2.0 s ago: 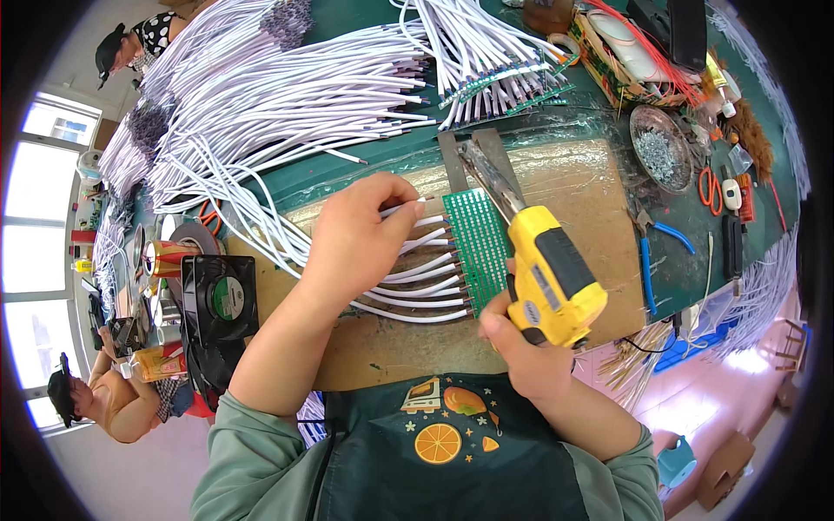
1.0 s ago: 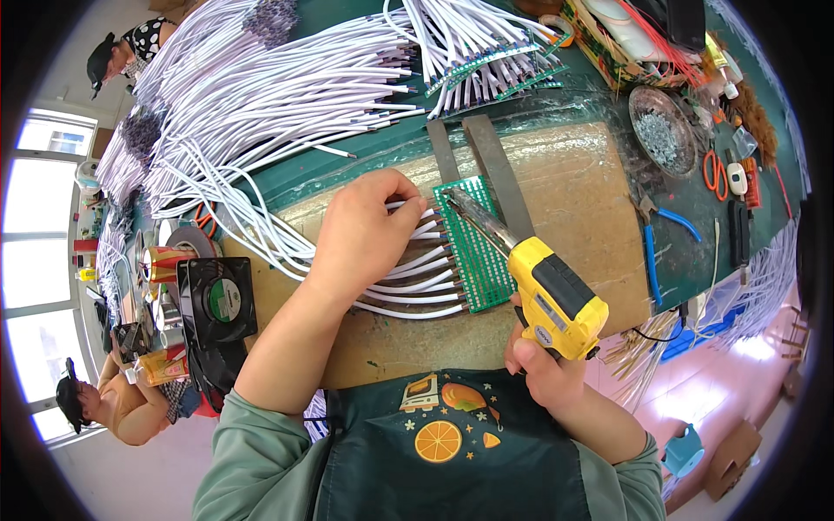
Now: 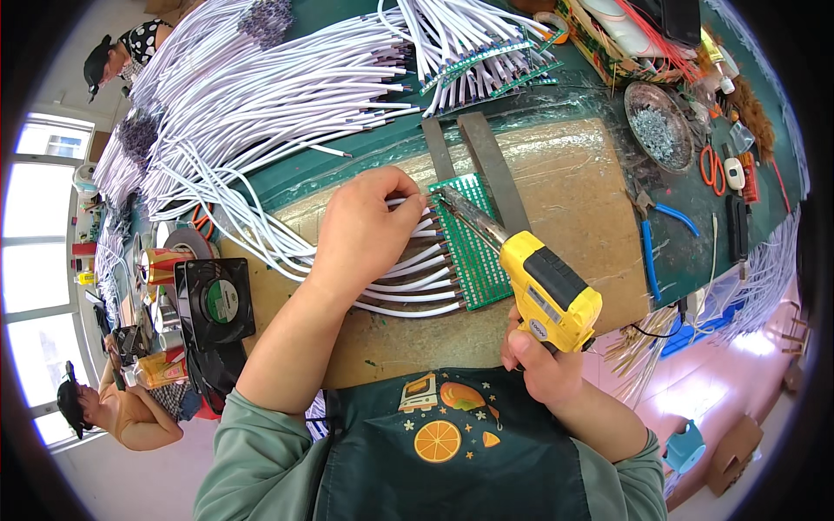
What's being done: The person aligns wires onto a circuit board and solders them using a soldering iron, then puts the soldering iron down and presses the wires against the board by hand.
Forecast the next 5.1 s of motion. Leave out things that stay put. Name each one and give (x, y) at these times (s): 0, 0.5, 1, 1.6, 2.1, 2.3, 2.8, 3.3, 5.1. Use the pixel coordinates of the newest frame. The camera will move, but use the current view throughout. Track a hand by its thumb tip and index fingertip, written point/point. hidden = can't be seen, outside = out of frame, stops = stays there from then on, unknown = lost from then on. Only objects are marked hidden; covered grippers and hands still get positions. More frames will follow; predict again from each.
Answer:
yellow soldering gun: (543, 284) (542, 284) (620, 270) (694, 182) (697, 189) stops
green circuit board: (469, 244) (469, 244) (469, 244) (469, 244) (469, 244) (469, 244) (486, 243) (482, 235) (442, 209)
bunch of white wires: (407, 272) (406, 273) (409, 268) (411, 267) (396, 267) (396, 267) (387, 267) (364, 272) (295, 206)
thick dark metal bar: (502, 195) (502, 195) (502, 195) (502, 195) (502, 195) (502, 195) (554, 212) (553, 249) hidden
left hand: (417, 201)/(407, 198) (417, 201)/(406, 199) (418, 201)/(408, 198) (424, 199)/(411, 196) (397, 226)/(383, 214) (396, 233)/(383, 219) (384, 243)/(378, 239) (367, 296)/(358, 246) (122, 197)/(110, 142)
right hand: (511, 335)/(512, 303) (512, 336)/(510, 295) (599, 326)/(579, 269) (700, 194)/(682, 198) (605, 265)/(633, 229) (518, 241)/(543, 193) (569, 252)/(594, 200) (535, 156)/(514, 176) (504, 184)/(519, 129)

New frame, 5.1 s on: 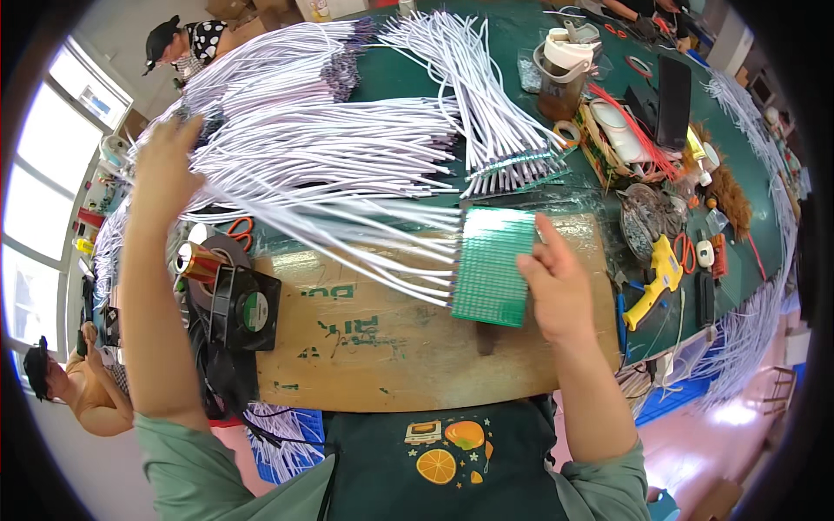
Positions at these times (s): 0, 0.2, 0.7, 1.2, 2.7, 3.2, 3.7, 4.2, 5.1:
yellow soldering gun: (663, 267) (663, 267) (663, 267) (663, 267) (668, 277) (693, 297) (576, 292) (573, 280) (570, 282)
green circuit board: (493, 266) (494, 267) (489, 291) (488, 280) stops
bunch of white wires: (365, 242) (402, 262) (420, 276) (418, 280) (388, 278) (404, 287) (416, 292) (418, 297) (424, 296)
thick dark metal bar: hidden hidden (548, 269) (534, 288) (521, 278) stops
left hand: (187, 175)/(196, 118) (416, 247)/(413, 199) (434, 247)/(425, 244) (434, 238)/(420, 236) (462, 245)/(458, 244) (456, 244)/(450, 244) stops
right hand: (521, 259)/(537, 220) (518, 254)/(527, 217) (549, 297)/(563, 262) (530, 293)/(547, 278) (658, 307)/(655, 305) (676, 323)/(671, 319) (550, 350)/(547, 315) (552, 326)/(541, 306) (548, 324)/(538, 312)

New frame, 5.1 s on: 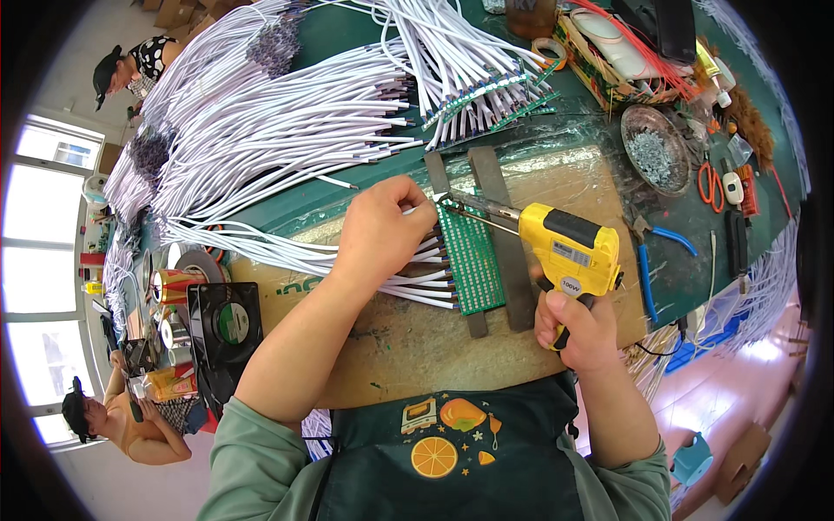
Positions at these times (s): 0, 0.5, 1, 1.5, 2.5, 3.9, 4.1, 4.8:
yellow soldering gun: (566, 246) (599, 278) (564, 283) (562, 278) (577, 285) (557, 296) (558, 297) (578, 300)
bunch of white wires: (397, 276) (399, 279) (400, 283) (404, 281) (403, 278) (330, 257) stops
left hand: (426, 207)/(416, 209) (427, 210)/(417, 212) (420, 224)/(407, 224) (422, 222)/(409, 221) (422, 221)/(407, 218) (430, 231)/(417, 226) (432, 229)/(417, 226) (428, 251)/(422, 246)
right hand: (549, 294)/(537, 276) (590, 336)/(565, 268) (550, 331)/(540, 285) (546, 325)/(539, 293) (559, 335)/(550, 285) (540, 342)/(535, 319) (541, 341)/(535, 314) (560, 343)/(542, 295)

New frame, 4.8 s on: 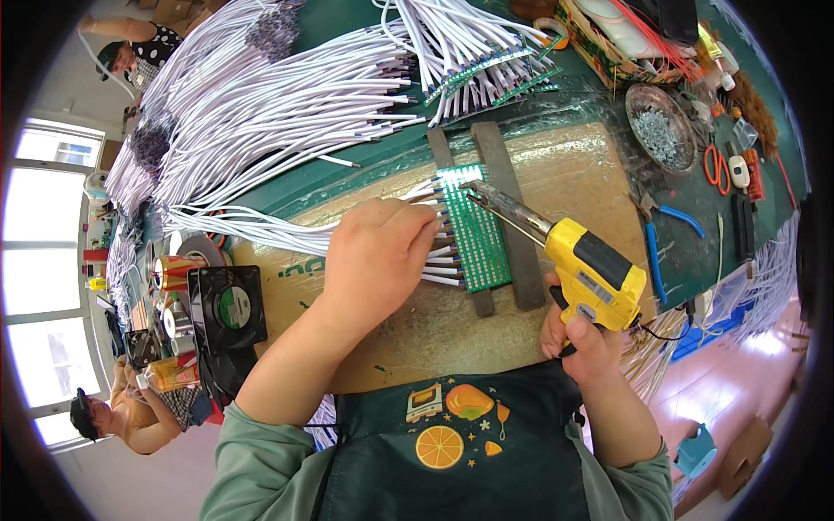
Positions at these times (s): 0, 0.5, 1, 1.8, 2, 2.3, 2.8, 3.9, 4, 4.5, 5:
yellow soldering gun: (589, 271) (578, 289) (569, 287) (585, 287) (585, 286) (583, 286) (580, 285) (576, 301) (575, 300) (574, 301) (590, 302)
bunch of white wires: (326, 233) (328, 236) (329, 236) (328, 234) (328, 234) (323, 233) (333, 236) (341, 234) stops
right hand: (569, 322)/(550, 273) (554, 341)/(547, 292) (544, 337)/(541, 303) (558, 340)/(552, 289) (561, 339)/(550, 290) (557, 338)/(549, 286) (556, 338)/(548, 287) (552, 353)/(546, 307) (552, 353)/(546, 309) (551, 350)/(545, 323) (567, 355)/(554, 302)

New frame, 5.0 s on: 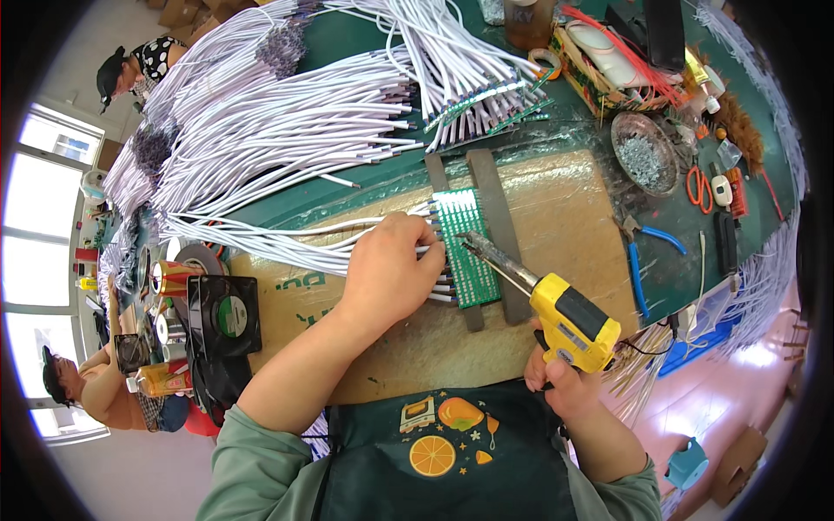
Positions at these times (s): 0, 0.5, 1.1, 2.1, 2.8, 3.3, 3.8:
yellow soldering gun: (569, 318) (550, 317) (557, 315) (563, 330) (564, 331) (579, 339) (570, 342)
left hand: (436, 249)/(423, 246) (427, 256)/(419, 252) (416, 268)/(413, 262) (435, 260)/(423, 258) (436, 262)/(423, 257) (435, 262)/(422, 256) (423, 273)/(421, 268)
right hand: (548, 366)/(536, 319) (530, 361)/(522, 322) (535, 356)/(524, 321) (539, 379)/(532, 338) (540, 379)/(531, 338) (558, 390)/(544, 329) (547, 392)/(532, 338)

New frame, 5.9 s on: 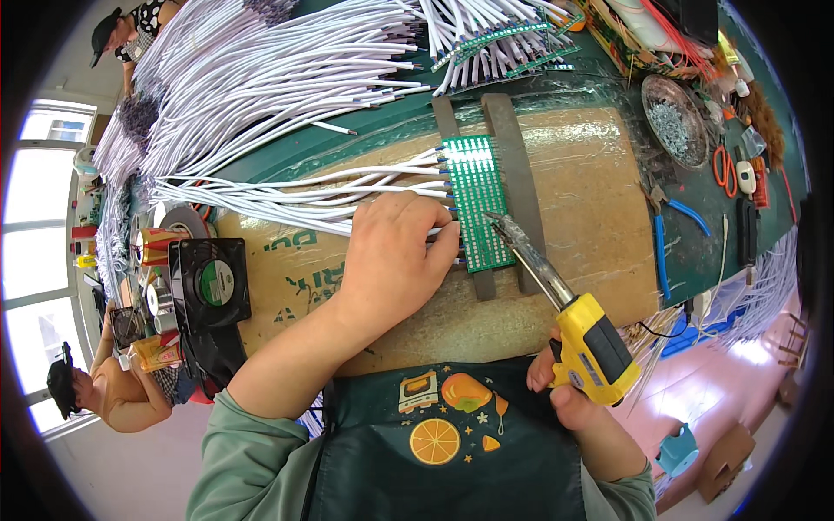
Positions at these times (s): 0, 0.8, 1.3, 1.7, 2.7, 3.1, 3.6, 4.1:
yellow soldering gun: (592, 343) (581, 354) (579, 356) (577, 351) (591, 357) (589, 358) (581, 365) (578, 362)
left hand: (448, 228)/(438, 225) (435, 245)/(430, 239) (452, 242)/(440, 239) (453, 243)/(443, 240) (456, 239)/(448, 233) (437, 257)/(435, 241) (454, 261)/(447, 253) (457, 254)/(446, 253)
right hand: (556, 396)/(548, 325) (540, 390)/(543, 378) (538, 392)/(542, 381) (538, 388)/(541, 389) (558, 406)/(552, 339) (555, 398)/(547, 371) (544, 402)/(547, 397) (542, 400)/(535, 376)

